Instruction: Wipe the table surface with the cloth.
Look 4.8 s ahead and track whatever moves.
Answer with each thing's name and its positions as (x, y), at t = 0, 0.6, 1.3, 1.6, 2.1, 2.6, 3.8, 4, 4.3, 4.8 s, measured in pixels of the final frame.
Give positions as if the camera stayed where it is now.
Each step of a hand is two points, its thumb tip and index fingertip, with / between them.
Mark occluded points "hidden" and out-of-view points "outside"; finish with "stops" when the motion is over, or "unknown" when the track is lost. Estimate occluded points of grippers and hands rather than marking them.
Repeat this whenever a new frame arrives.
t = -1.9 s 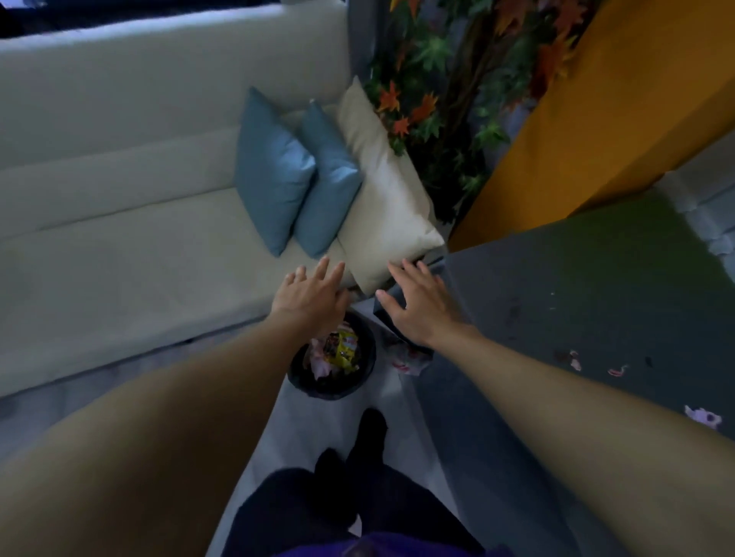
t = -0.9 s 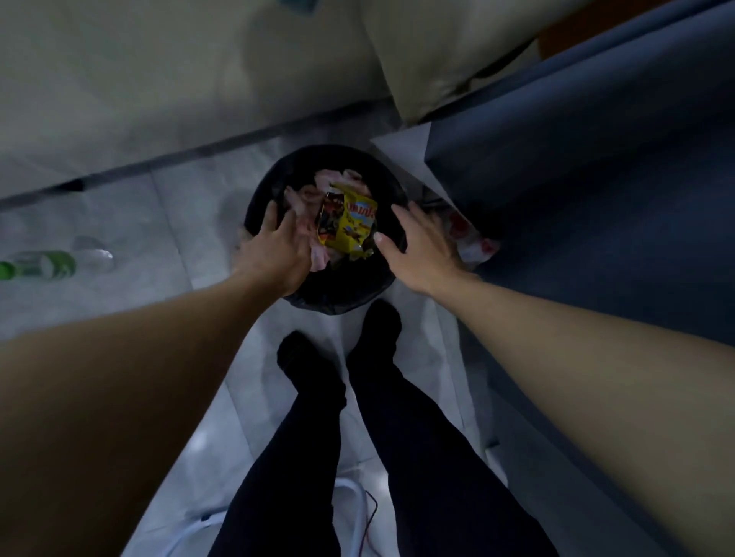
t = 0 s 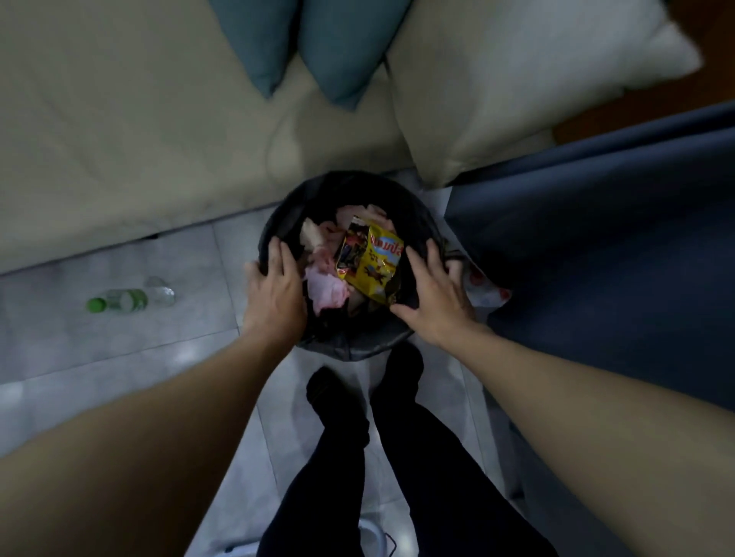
trash bin with black liner: (348, 264) (370, 194) hidden hidden outside outside outside outside outside outside
left hand: (298, 286)/(280, 239) (232, 256)/(168, 98) unknown
right hand: (393, 305)/(411, 244) (467, 296)/(526, 138) unknown

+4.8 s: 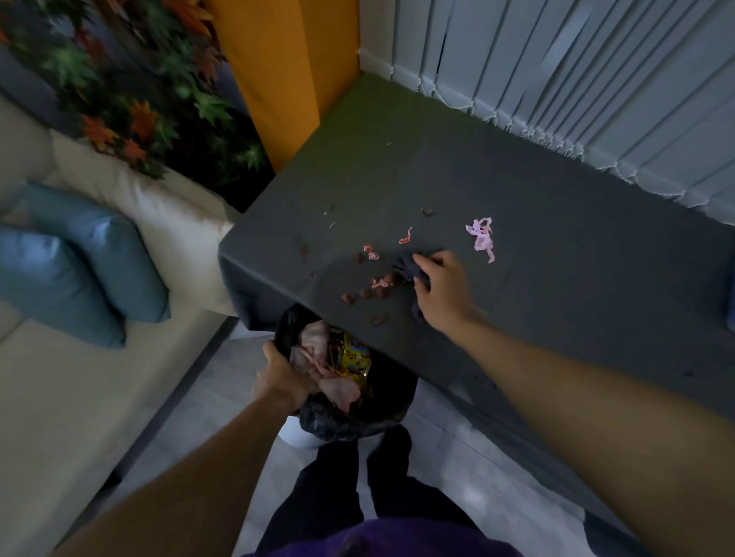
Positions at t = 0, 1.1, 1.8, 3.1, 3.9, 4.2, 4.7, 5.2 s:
trash bin with black liner: (343, 373) (331, 367) (330, 365) (327, 358) (335, 362) (331, 369) (326, 362) (305, 348)
dark blue cloth: (415, 273) (371, 297) (362, 299) (360, 248) (359, 300) (333, 356) (357, 299) (350, 198)
left hand: (311, 380)/(280, 346) (302, 380)/(268, 341) (297, 369)/(269, 336) (289, 361)/(266, 329) (304, 367)/(274, 338) (301, 373)/(271, 342) (291, 369)/(260, 331) (264, 354)/(242, 317)
right hand: (419, 281)/(417, 259) (377, 298)/(371, 280) (369, 306)/(357, 293) (373, 269)/(362, 248) (370, 317)/(361, 302) (352, 355)/(340, 343) (366, 309)/(363, 294) (360, 206)/(357, 187)

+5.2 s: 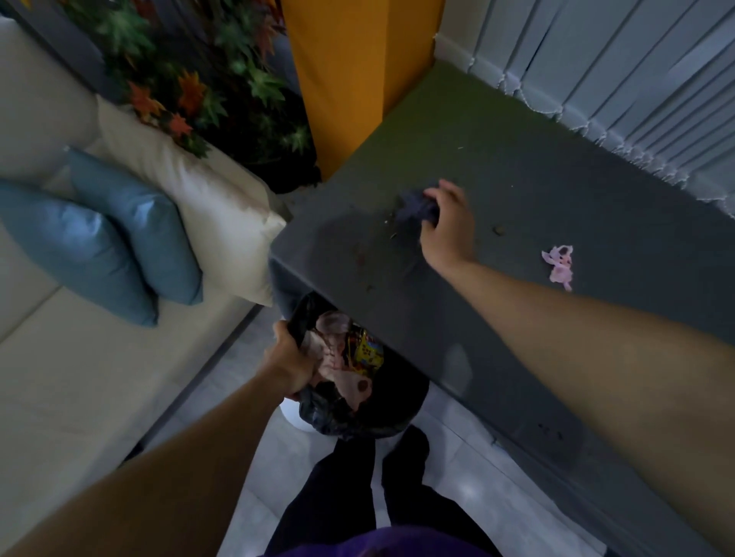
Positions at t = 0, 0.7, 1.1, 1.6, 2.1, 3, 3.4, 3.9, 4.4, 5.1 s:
trash bin with black liner: (355, 369) (370, 381) (389, 400) (401, 412) (413, 408) (406, 395) (407, 393) (409, 402) (396, 415) (398, 410)
dark blue cloth: (418, 209) (395, 305) (398, 371) (423, 399) (467, 343) (546, 224) (470, 243) (411, 352) (404, 396) (431, 345)
pink tissue scrap: (559, 265) (559, 265) (559, 265) (559, 265) (559, 265) (523, 244) (468, 267) hidden hidden hidden
left hand: (313, 372)/(290, 327) (321, 386)/(308, 347) (354, 397)/(324, 366) (371, 415)/(339, 373) (377, 406)/(348, 361) (361, 379)/(350, 348) (363, 378)/(352, 345) (365, 392)/(352, 364) (353, 414)/(335, 371) (358, 412)/(330, 368)
right hand: (430, 220)/(429, 198) (407, 304)/(394, 300) (411, 370)/(398, 356) (449, 398)/(434, 393) (488, 354)/(467, 335) (550, 242)/(551, 221) (489, 255)/(472, 233) (427, 365)/(407, 344) (434, 393)/(413, 376) (449, 357)/(436, 326)

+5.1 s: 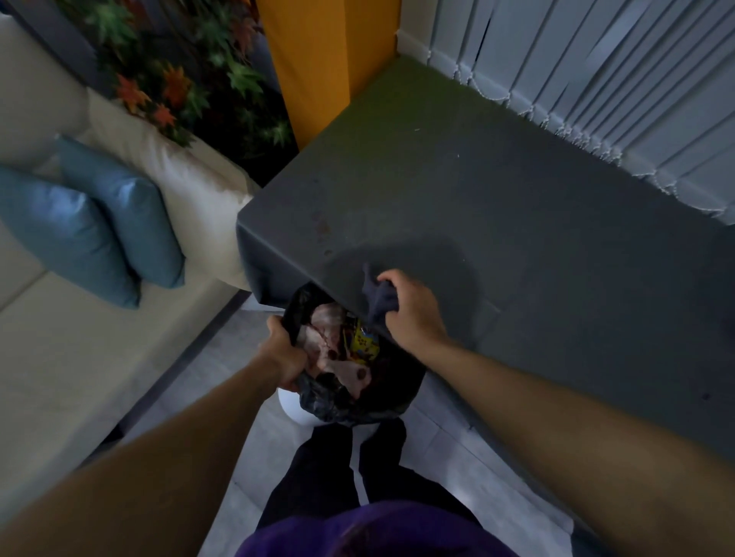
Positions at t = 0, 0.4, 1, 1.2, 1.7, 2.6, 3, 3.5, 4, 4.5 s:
trash bin with black liner: (349, 359) (347, 355) (349, 353) (350, 351) (348, 352) (348, 353) (351, 351) (348, 345) (331, 330) (332, 330)
dark blue cloth: (379, 299) (377, 303) (454, 244) (392, 281) (354, 310) (351, 338) (393, 273) (402, 263) (455, 147) (392, 145)
left hand: (310, 359)/(287, 322) (305, 356)/(285, 319) (305, 356)/(292, 319) (307, 344)/(291, 310) (305, 343)/(289, 306) (305, 347)/(292, 311) (314, 345)/(292, 308) (303, 326)/(291, 302) (292, 299)/(287, 267) (288, 298)/(287, 264)
right hand: (395, 310)/(384, 282) (391, 312)/(385, 283) (465, 259)/(466, 237) (403, 297)/(391, 281) (369, 304)/(359, 299) (367, 329)/(357, 327) (406, 285)/(398, 264) (419, 262)/(408, 251) (464, 153)/(472, 143) (398, 150)/(402, 153)

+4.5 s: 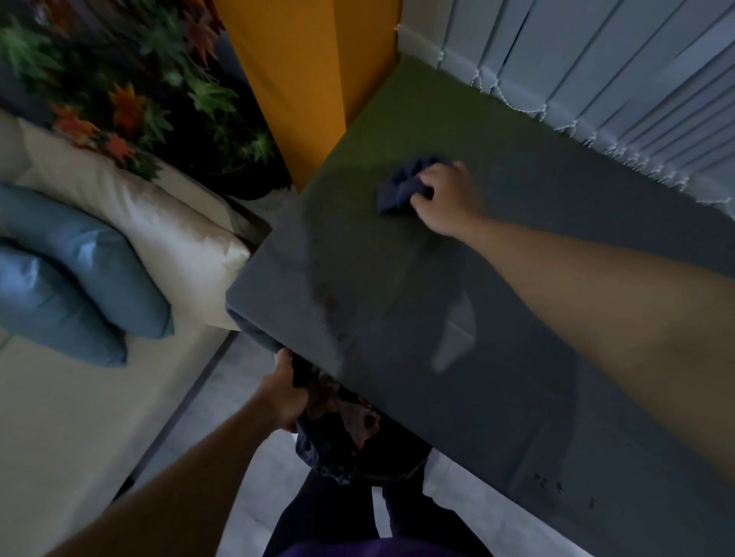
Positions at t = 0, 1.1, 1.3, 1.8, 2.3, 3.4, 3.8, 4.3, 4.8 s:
trash bin with black liner: (355, 425) (387, 463) (389, 465) (388, 463) (384, 470) (390, 473) stops
dark blue cloth: (407, 186) (406, 490) (425, 434) (421, 509) (413, 495) (410, 459) (408, 517) (413, 466) (428, 451)
left hand: (299, 392)/(293, 342) (347, 465)/(314, 422) (348, 468)/(316, 425) (343, 468)/(317, 427) (337, 482)/(314, 434) (345, 481)/(315, 433) (342, 478)/(314, 431) (340, 476)/(314, 432) (346, 482)/(318, 433)
right hand: (415, 194)/(419, 195) (409, 459)/(397, 454) (427, 424)/(416, 413) (430, 459)/(402, 454) (430, 461)/(417, 446) (430, 441)/(403, 420) (417, 472)/(387, 464) (423, 454)/(394, 436) (437, 446)/(410, 422)

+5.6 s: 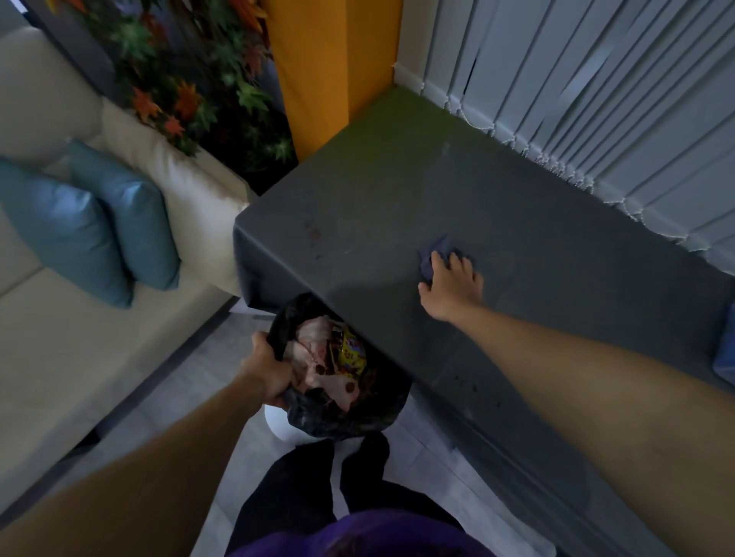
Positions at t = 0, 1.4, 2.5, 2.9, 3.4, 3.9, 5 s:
trash bin with black liner: (338, 369) (257, 351) (237, 369) (230, 373) stops
pink tissue scrap: hidden (251, 369) (221, 343) (224, 351) (223, 351) hidden hidden
left hand: (293, 370)/(277, 342) (110, 384)/(114, 352) (155, 399)/(127, 369) (180, 400)/(150, 379) (181, 395)/(150, 378) (127, 341)/(114, 323) (249, 207)/(245, 171)
right hand: (420, 280)/(437, 251) (266, 337)/(276, 303) (216, 353)/(224, 316) (216, 363)/(219, 331) (206, 363)/(212, 339) (163, 323)/(181, 302) (290, 217)/(326, 194)

